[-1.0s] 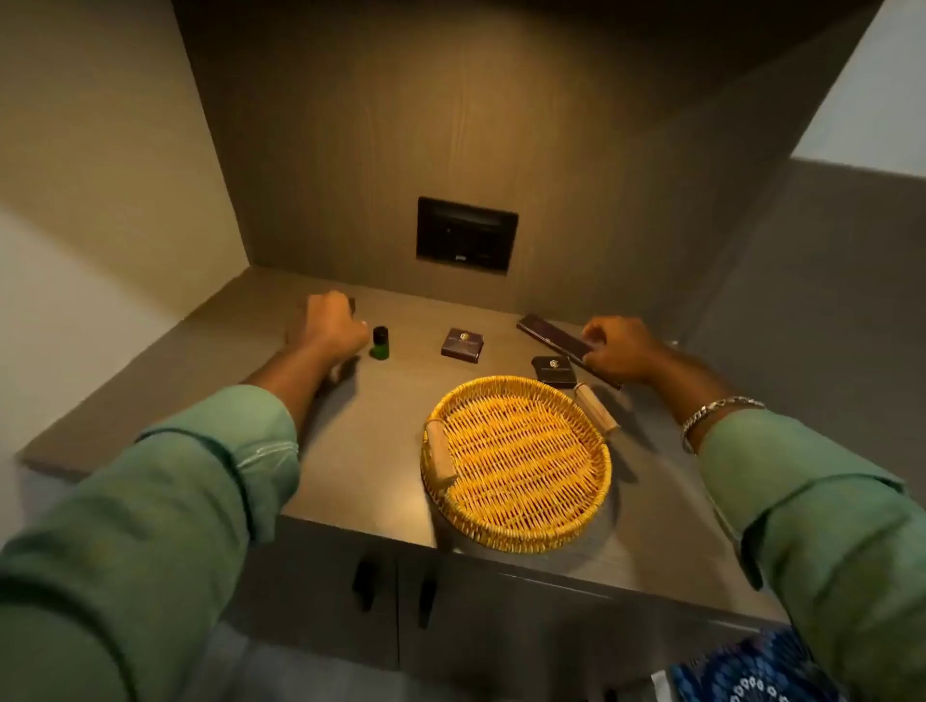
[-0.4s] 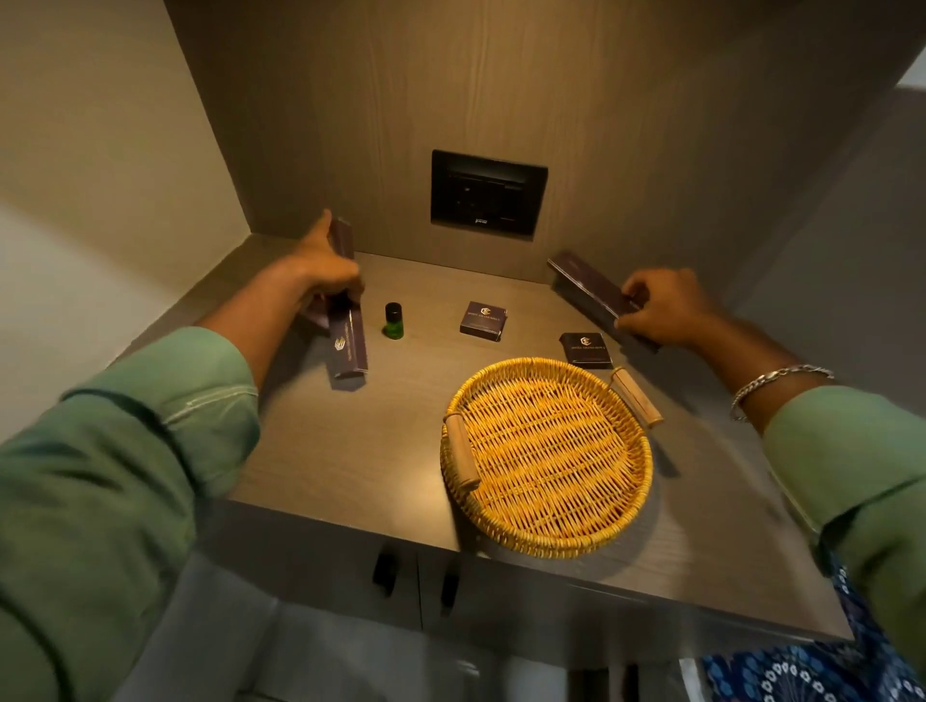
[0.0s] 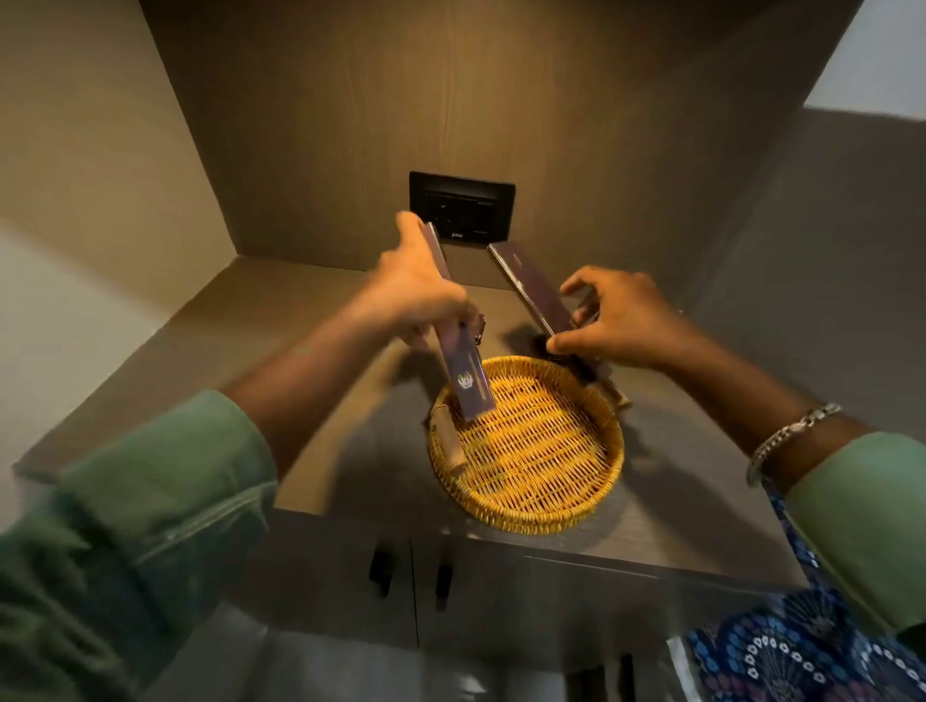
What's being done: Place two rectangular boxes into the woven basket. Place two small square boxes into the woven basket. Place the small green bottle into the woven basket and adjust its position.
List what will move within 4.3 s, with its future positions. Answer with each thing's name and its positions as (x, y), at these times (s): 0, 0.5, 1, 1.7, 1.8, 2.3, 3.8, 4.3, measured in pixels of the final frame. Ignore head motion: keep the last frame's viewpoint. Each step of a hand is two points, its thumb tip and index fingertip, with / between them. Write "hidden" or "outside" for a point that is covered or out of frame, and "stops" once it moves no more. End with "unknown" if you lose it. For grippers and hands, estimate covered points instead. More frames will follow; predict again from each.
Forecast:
long dark brown rectangular box: (454, 330) (478, 431) (483, 420) stops
long dark brown rectangular box: (541, 301) (557, 400) (567, 386) stops
small dark square box: (466, 327) (466, 327) (466, 327) (479, 322) (490, 300) (530, 389) (523, 423) (523, 423)
small dark square box: (560, 347) (560, 347) (560, 347) (558, 339) (571, 328) (575, 424) (561, 467) (561, 467)
small green bottle with black cap: (380, 330) (380, 330) (380, 330) (380, 330) (380, 330) (380, 330) (505, 374) (505, 392)
left hand: (475, 315)/(435, 233) (495, 407)/(442, 335) (503, 307)/(461, 248) (474, 332)/(477, 304) (487, 319)/(482, 290) (534, 419)/(517, 379) (522, 358)/(525, 342) (519, 376)/(519, 359)
right hand: (548, 346)/(560, 293) (549, 425)/(555, 396) (574, 359)/(582, 363) (566, 361)/(554, 332) (576, 353)/(566, 318) (583, 455)/(556, 406) (602, 391)/(598, 376) (604, 393)/(601, 375)

